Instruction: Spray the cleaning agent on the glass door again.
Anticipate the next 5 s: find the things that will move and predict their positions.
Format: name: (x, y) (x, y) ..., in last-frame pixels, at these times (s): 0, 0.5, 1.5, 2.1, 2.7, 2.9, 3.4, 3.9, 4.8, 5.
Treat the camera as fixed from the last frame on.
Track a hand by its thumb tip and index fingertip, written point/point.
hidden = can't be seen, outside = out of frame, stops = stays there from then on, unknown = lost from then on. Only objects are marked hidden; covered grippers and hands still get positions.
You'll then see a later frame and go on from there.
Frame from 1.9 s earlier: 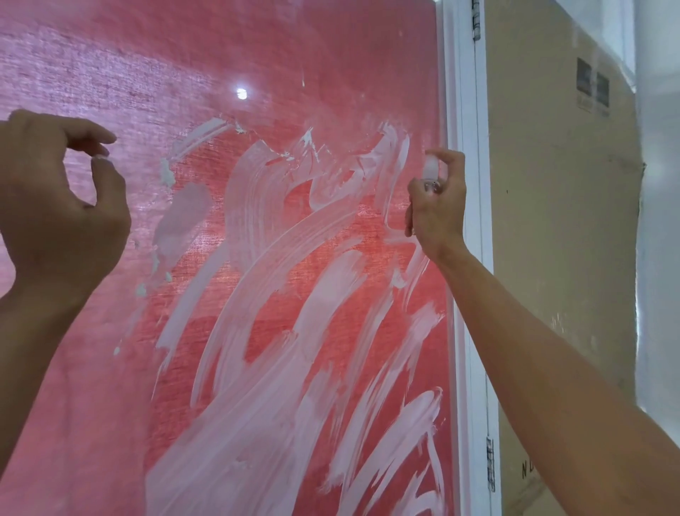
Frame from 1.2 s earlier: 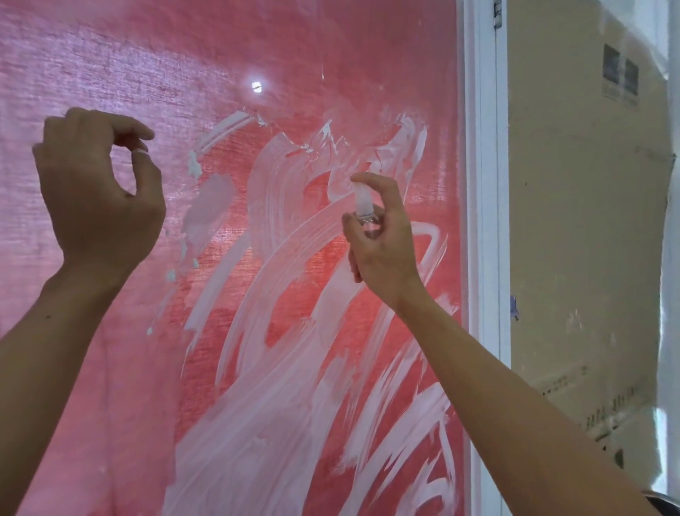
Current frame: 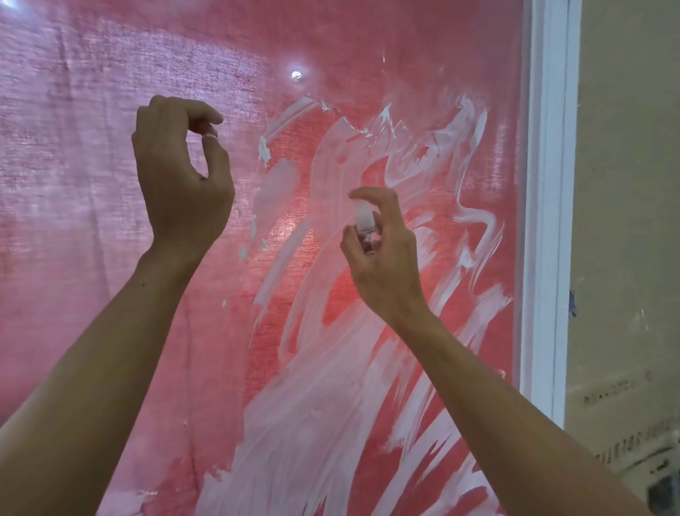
small clear spray bottle: (368, 229) (320, 167) (300, 176) (290, 238) (305, 296) (336, 294) (444, 275) (494, 281) (521, 217) (529, 210)
left hand: (206, 140)/(219, 120) (125, 112)/(130, 86) (68, 141)/(79, 117) (79, 153)/(95, 136) (100, 161)/(118, 147) (145, 175)/(167, 164) (269, 192)/(289, 184) (352, 222)/(368, 216) (454, 229)/(469, 223) (460, 228)/(474, 224)
right hand: (350, 226)/(352, 196) (303, 165)/(300, 120) (278, 169)/(283, 132) (272, 238)/(271, 207) (288, 293)/(282, 263) (314, 288)/(314, 256) (431, 268)/(437, 245) (475, 273)/(487, 256) (508, 210)/(522, 193) (516, 203)/(533, 188)

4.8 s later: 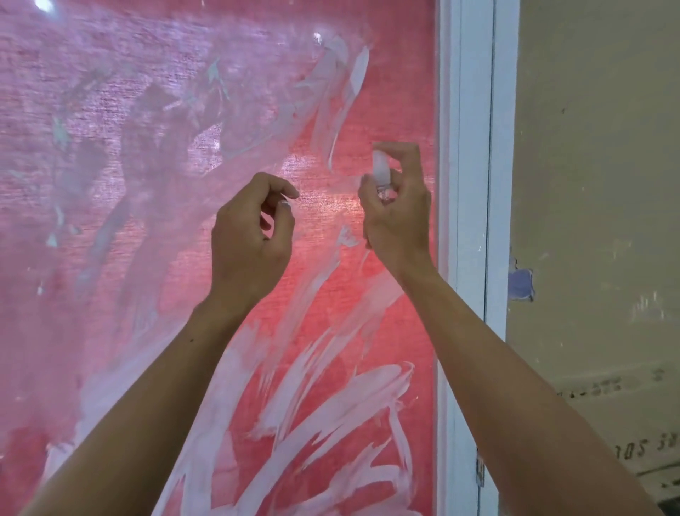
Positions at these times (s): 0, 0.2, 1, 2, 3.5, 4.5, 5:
small clear spray bottle: (382, 183) (397, 172) (387, 281) (386, 345) hidden (208, 444) (162, 466)
left hand: (278, 204)/(295, 195) (279, 202)/(297, 195) (288, 223)/(306, 216) (308, 256)/(323, 250) (325, 395)/(355, 429) (65, 438)/(59, 431) outside
right hand: (368, 175)/(375, 152) (383, 166)/(394, 143) (375, 272)/(373, 254) (365, 335)/(373, 309) (328, 388)/(340, 438) (217, 402)/(194, 454) (166, 423)/(150, 481)

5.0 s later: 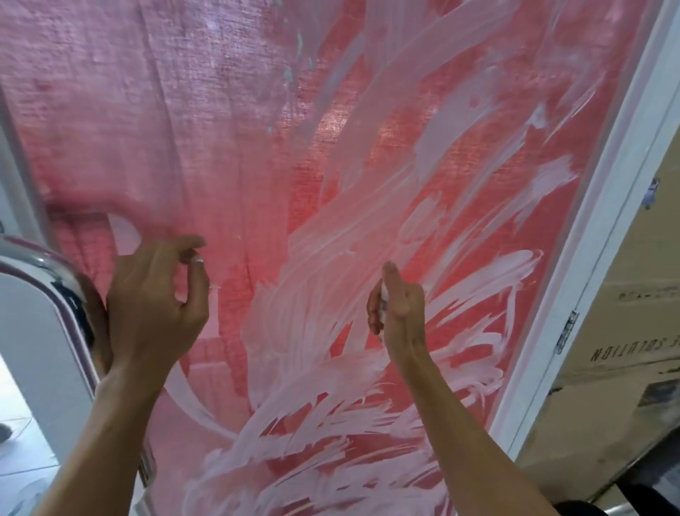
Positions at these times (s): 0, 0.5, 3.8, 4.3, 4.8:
small clear spray bottle: (384, 300) (366, 314) (294, 400) (335, 416) (392, 391)
right hand: (387, 267)/(369, 311) (371, 288)/(359, 329) (278, 377)/(283, 407) (321, 394)/(323, 430) (395, 366)/(382, 399)

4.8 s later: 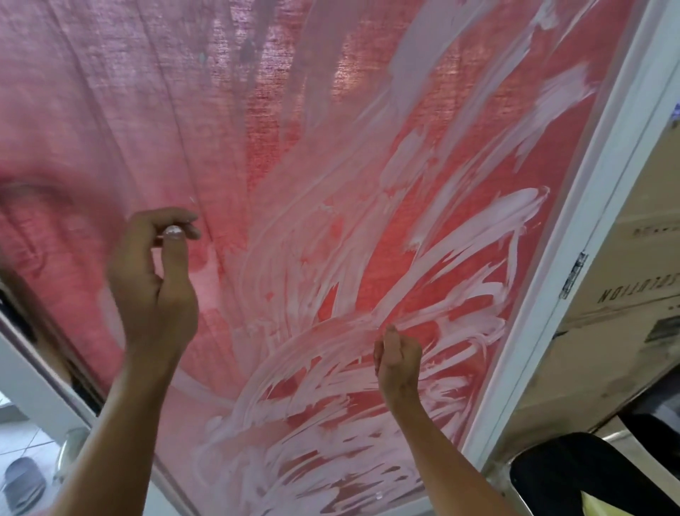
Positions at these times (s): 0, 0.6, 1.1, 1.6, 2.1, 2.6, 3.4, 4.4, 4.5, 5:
small clear spray bottle: (386, 351) (408, 350) (446, 314) (510, 267) (538, 248) (567, 241) (557, 159) (580, 26) (580, 42) (621, 141)
left hand: (171, 234)/(194, 221) (270, 238)/(292, 224) (342, 238)/(359, 229) (397, 225)/(412, 218) (432, 217)/(443, 211) (454, 216)/(464, 213) (461, 210)/(466, 208) (521, 133)/(521, 138) (518, 133)/(520, 137) (586, 189)/(571, 193)
right hand: (387, 326)/(376, 359) (410, 322)/(401, 355) (448, 286)/(434, 326) (511, 245)/(497, 274) (540, 227)/(524, 257) (568, 221)/(551, 246) (561, 129)/(535, 178) outside/(537, 72) outside/(547, 76) (624, 97)/(591, 162)

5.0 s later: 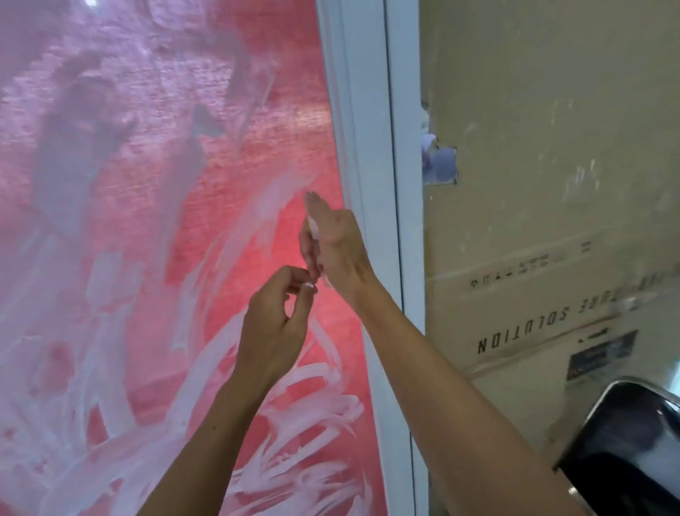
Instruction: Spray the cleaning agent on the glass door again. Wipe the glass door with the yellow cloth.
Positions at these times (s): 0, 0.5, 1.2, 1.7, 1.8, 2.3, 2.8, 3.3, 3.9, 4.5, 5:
yellow cloth with black trim: outside outside outside outside outside outside outside (264, 456) outside outside outside
small clear spray bottle: (314, 234) (439, 380) outside outside outside outside outside outside hidden hidden hidden
left hand: (308, 282)/(315, 281) (444, 408)/(436, 382) outside outside outside outside (464, 504)/(475, 493) (284, 398)/(283, 405) (51, 166)/(53, 130) outside outside
right hand: (302, 193)/(306, 254) (436, 389)/(437, 359) outside outside outside outside (511, 499)/(497, 494) (343, 406)/(330, 406) (101, 125)/(102, 126) outside outside

